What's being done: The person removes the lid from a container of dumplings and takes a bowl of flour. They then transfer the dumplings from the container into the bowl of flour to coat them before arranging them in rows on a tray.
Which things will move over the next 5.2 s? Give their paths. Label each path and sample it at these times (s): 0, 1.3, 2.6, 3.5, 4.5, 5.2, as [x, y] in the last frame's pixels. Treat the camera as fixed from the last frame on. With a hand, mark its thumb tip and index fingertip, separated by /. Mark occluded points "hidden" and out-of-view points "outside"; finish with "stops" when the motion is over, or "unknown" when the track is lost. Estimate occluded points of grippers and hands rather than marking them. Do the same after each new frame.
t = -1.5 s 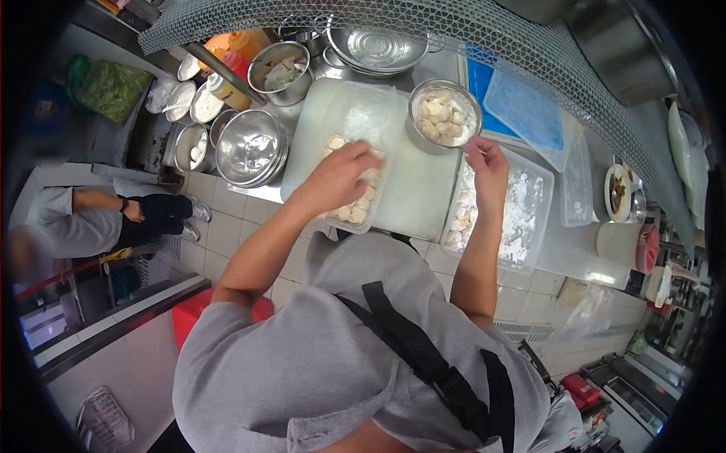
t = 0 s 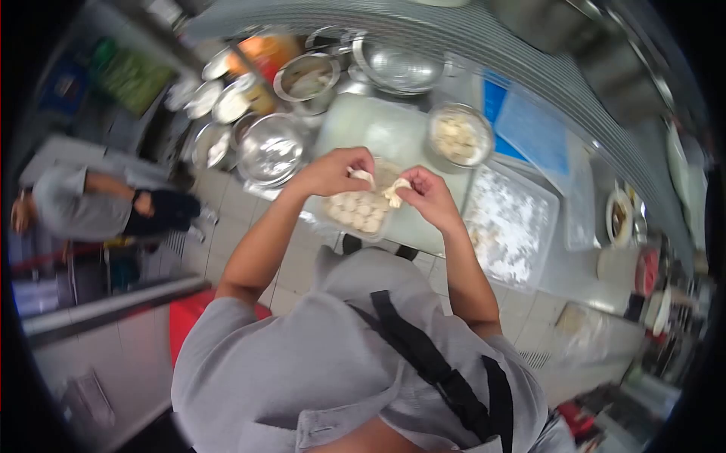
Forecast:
steel bowl of flour: [459, 137] [472, 139] [459, 147] [462, 141] [461, 153] [464, 151]
left hand: [368, 185]/[371, 172] [439, 124]/[442, 120] [430, 127]/[433, 120] [429, 127]/[430, 123] [433, 133]/[432, 134] [426, 140]/[429, 142]
right hand: [398, 191]/[401, 181] [509, 156]/[492, 165] [500, 158]/[485, 159] [501, 157]/[489, 151] [503, 166]/[490, 164] [501, 168]/[488, 167]

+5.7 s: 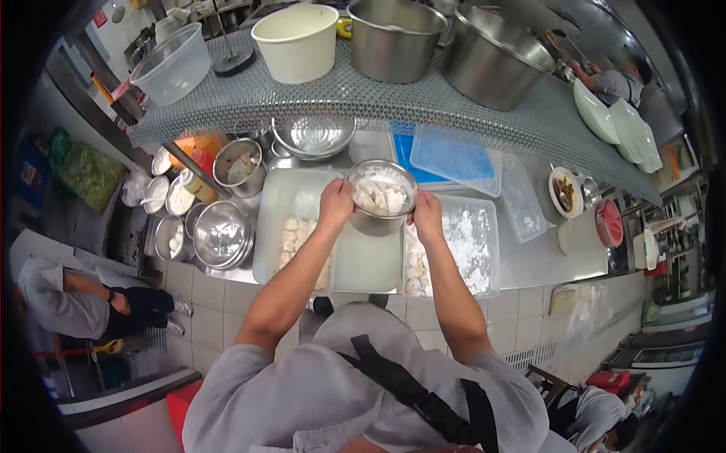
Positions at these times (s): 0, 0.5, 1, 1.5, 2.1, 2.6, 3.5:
steel bowl of flour: [380, 194] [387, 179] [389, 191] [383, 197] [386, 193] [380, 198] [383, 207]
left hand: [348, 181]/[354, 187] [349, 182]/[351, 171] [349, 187]/[354, 184] [350, 188]/[354, 181] [345, 199]/[345, 185] [346, 201]/[349, 190] [353, 202]/[356, 197]

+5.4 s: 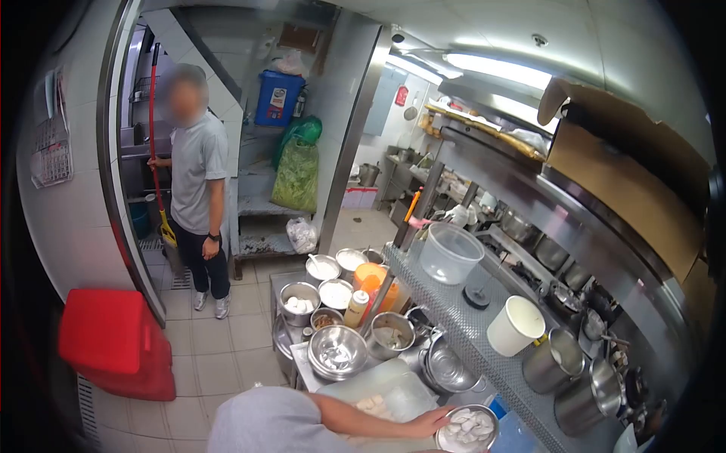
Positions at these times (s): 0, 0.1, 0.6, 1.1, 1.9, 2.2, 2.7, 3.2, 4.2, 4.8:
steel bowl of flour: hidden [457, 433] [445, 436] [433, 440] stops
flour-coated dumpling: hidden hidden hidden hidden [448, 447] outside outside outside outside outside

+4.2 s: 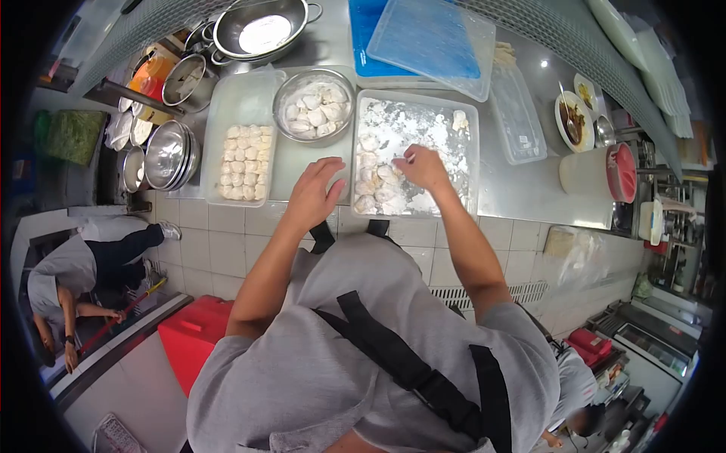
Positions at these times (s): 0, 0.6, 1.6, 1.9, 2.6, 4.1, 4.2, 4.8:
flour-coated dumpling: hidden hidden hidden hidden [319, 99] [449, 121] stops
flour-coated dumpling: hidden hidden hidden hidden hidden [421, 132] [424, 134] [435, 116]
left hand: [341, 182]/[341, 166] [295, 187]/[296, 174] [296, 113]/[308, 99] [294, 115]/[302, 101] [287, 100]/[300, 94] [433, 125]/[426, 123] [436, 131]/[427, 122] [437, 124]/[436, 109]
right hand: [400, 159]/[409, 155] [359, 112]/[356, 100] [325, 101]/[316, 96] [322, 103]/[311, 97] [322, 106]/[316, 96] [463, 149]/[468, 144] [463, 157]/[468, 152] [456, 141]/[460, 137]

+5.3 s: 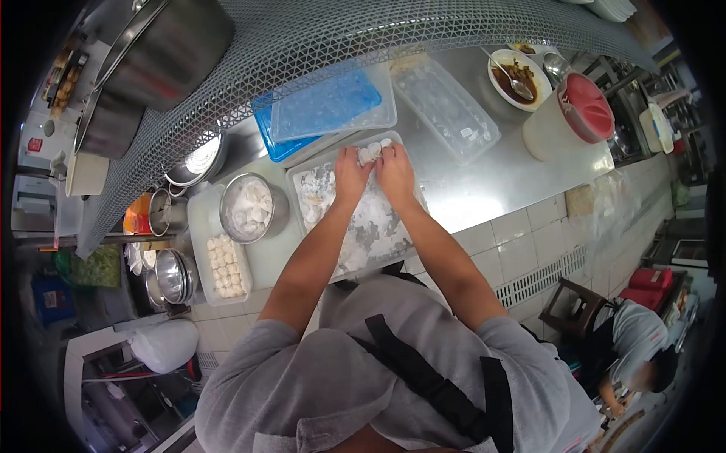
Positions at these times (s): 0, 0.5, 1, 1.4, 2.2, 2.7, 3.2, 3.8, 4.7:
flour-coated dumpling: hidden hidden hidden hidden [267, 193] [232, 203] [221, 199] [350, 158] [355, 155]
flour-coated dumpling: hidden hidden hidden hidden hidden hidden [263, 184] [381, 184] [391, 152]
left hand: [371, 163]/[359, 150] [341, 185]/[326, 169] [254, 198]/[243, 182] [267, 195]/[252, 178] [262, 203]/[256, 190] [232, 210]/[221, 197] [229, 205]/[219, 195] [353, 159]/[340, 156] [243, 214]/[238, 207]
right hand: [380, 159]/[384, 152] [363, 169]/[363, 155] [367, 203]/[370, 197] [370, 217]/[371, 213] [292, 197]/[291, 192] [256, 197]/[256, 195] [262, 196]/[256, 185] [388, 187]/[385, 179] [373, 170]/[371, 160]

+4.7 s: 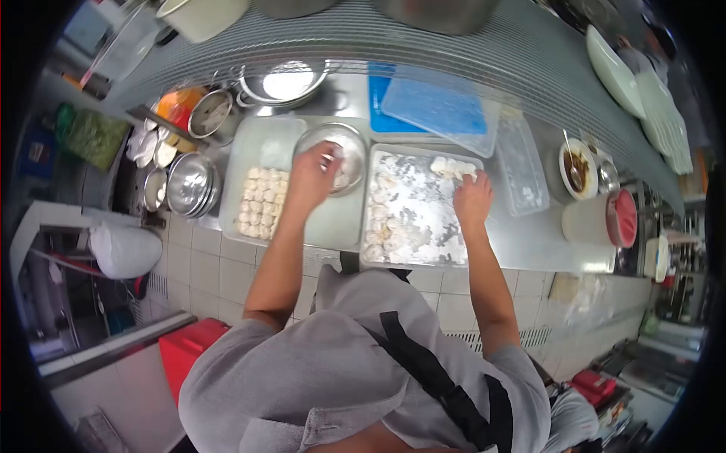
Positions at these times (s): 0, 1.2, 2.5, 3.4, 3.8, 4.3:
flour-coated dumpling: hidden [336, 153] [468, 183] stops
left hand: [344, 161]/[339, 151] [306, 161]/[312, 158] [446, 189]/[456, 180] [455, 186]/[451, 170] [445, 177]/[444, 165] [328, 182]/[335, 157]
right hand: [458, 185]/[460, 176] [348, 157]/[337, 147] [477, 208]/[480, 201] [471, 199]/[473, 193] [461, 191]/[463, 183] [350, 165]/[347, 162]

